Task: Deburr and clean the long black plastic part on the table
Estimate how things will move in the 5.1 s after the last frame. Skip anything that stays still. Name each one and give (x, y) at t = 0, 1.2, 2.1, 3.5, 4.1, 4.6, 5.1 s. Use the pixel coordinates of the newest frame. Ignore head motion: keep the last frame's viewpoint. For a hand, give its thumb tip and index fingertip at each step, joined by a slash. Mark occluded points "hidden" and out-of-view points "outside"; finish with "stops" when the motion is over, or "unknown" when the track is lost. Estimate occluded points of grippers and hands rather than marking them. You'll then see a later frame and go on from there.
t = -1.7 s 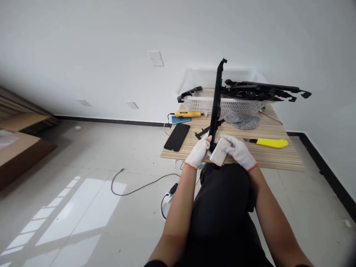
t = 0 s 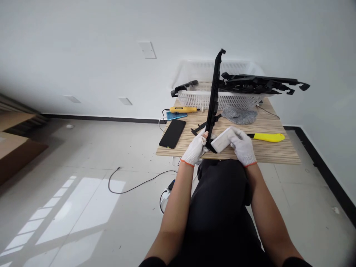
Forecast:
long black plastic part: (214, 99) (211, 100) (213, 99) (218, 104) (222, 102) stops
white and grey sanding block: (222, 140) (217, 151) (217, 144) (222, 132) (220, 136) (221, 136) (224, 130)
left hand: (210, 131)/(213, 130) (209, 129)/(211, 129) (210, 131)/(212, 128) (220, 152)/(221, 134) (222, 146)/(218, 134) stops
right hand: (226, 137)/(225, 130) (222, 143)/(227, 140) (222, 138)/(223, 132) (229, 134)/(227, 130) (229, 135)/(226, 131) (229, 135)/(227, 133) (228, 134)/(230, 136)

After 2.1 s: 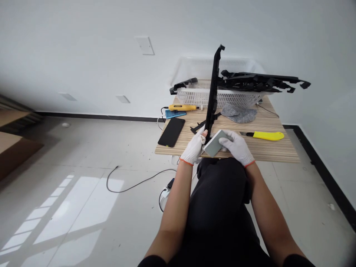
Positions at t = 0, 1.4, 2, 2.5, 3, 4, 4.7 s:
long black plastic part: (212, 97) (217, 102) (221, 100) (219, 99) stops
white and grey sanding block: (216, 143) (221, 131) (219, 135) (221, 134) (223, 128) (217, 136) (221, 131)
left hand: (209, 129)/(211, 127) (220, 151)/(220, 133) (221, 145)/(217, 132) (219, 144)/(216, 131) (219, 144)/(217, 132) (219, 142)/(217, 137) (217, 142)/(216, 139)
right hand: (221, 136)/(222, 130) (229, 133)/(226, 129) (228, 133)/(225, 130) (228, 134)/(226, 132) (227, 132)/(229, 135) (223, 133)/(221, 132) (226, 131)/(229, 135)

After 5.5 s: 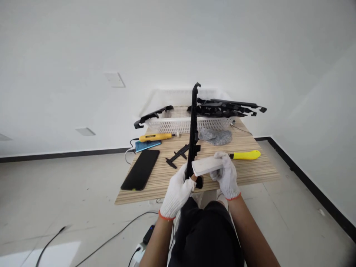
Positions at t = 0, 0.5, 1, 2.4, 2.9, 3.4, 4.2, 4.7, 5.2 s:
long black plastic part: (194, 134) (193, 136) (192, 143) (196, 137) (186, 141) (190, 144) (196, 148) stops
white and grey sanding block: (207, 165) (203, 167) (202, 167) (202, 154) (202, 158) (209, 163) (210, 160) (212, 170) (202, 173)
left hand: (196, 173)/(196, 163) (193, 177)/(195, 163) (194, 178)/(194, 167) (201, 176)/(199, 181) (196, 170)/(195, 176) unknown
right hand: (220, 156)/(216, 157) (208, 162)/(209, 158) (211, 160)/(210, 155) (206, 160)/(208, 163) (209, 157)/(217, 164) (216, 164)/(221, 170) (218, 158)/(223, 164) (222, 163)/(224, 162) (212, 170)/(210, 153)

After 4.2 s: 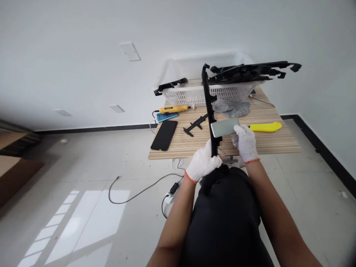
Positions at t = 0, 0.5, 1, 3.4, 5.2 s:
white and grey sanding block: (225, 128) (226, 136) (216, 139) (217, 138) (215, 145)
left hand: (220, 154)/(218, 142) (218, 150)/(218, 158) (218, 153)/(218, 153) (218, 153)/(216, 159) (218, 155)/(213, 160)
right hand: (233, 126)/(237, 132) (237, 130)/(239, 130) (226, 137)/(225, 122) (222, 133)/(218, 129) (221, 133)/(218, 128)

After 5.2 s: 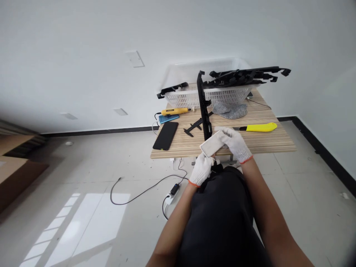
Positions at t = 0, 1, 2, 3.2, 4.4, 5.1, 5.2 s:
white and grey sanding block: (213, 144) (212, 144) hidden (221, 129) (215, 133) (214, 135) (212, 142)
left hand: (216, 153)/(211, 158) (216, 152)/(212, 159) (215, 151)/(215, 156) (216, 151)/(217, 149) (214, 151)/(216, 151) (214, 151)/(214, 156) (215, 151)/(211, 159)

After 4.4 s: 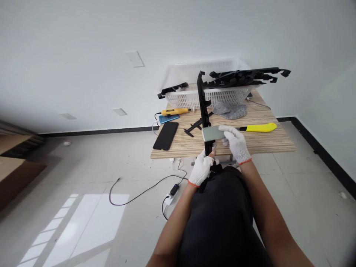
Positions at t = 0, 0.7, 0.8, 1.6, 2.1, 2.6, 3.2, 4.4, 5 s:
white and grey sanding block: (215, 133) (214, 136) (212, 142) (215, 139) (212, 139) (215, 135) (209, 142) (220, 126) (215, 136)
left hand: (215, 151)/(217, 151) (214, 151)/(214, 157) (215, 152)/(211, 159) (214, 152)/(214, 156) (214, 151)/(215, 155) (216, 151)/(216, 152) (214, 151)/(212, 159) (215, 152)/(215, 153) (215, 151)/(211, 158)
right hand: (225, 132)/(220, 129) (221, 133)/(218, 135) (218, 135)/(220, 140) (221, 133)/(222, 125) (219, 137)/(218, 130) (219, 134)/(220, 132) (216, 136)/(214, 126) (229, 129)/(227, 129) (218, 134)/(219, 127)

